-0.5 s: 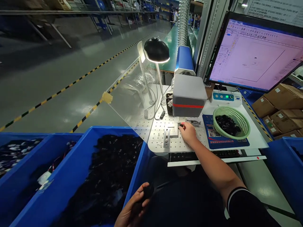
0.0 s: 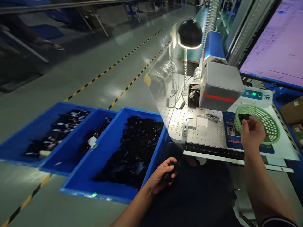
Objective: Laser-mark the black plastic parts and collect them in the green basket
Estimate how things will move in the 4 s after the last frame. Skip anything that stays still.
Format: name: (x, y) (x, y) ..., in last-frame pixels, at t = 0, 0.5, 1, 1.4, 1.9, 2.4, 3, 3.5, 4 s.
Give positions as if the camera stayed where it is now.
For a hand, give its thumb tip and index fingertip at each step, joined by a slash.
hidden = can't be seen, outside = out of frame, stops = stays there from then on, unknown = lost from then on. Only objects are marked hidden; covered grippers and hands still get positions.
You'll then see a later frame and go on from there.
handful of black plastic parts: (167, 176) (176, 173) (152, 166) (142, 166) (141, 161) (141, 161) (141, 163) (143, 163) (143, 161)
left hand: (174, 166)/(175, 163) (183, 164)/(182, 160) (157, 156)/(159, 153) (144, 157)/(142, 155) (144, 155)/(140, 155) (144, 155)/(140, 155) (141, 159)/(137, 157) (144, 158)/(139, 156) (145, 158)/(141, 154)
right hand: (241, 121)/(244, 118) (184, 167)/(182, 164) (200, 120)/(198, 120) (199, 121)/(200, 117) (198, 121)/(199, 118) (198, 120)/(198, 119) (204, 133)/(203, 130) (205, 158)/(204, 152) (206, 153)/(205, 148)

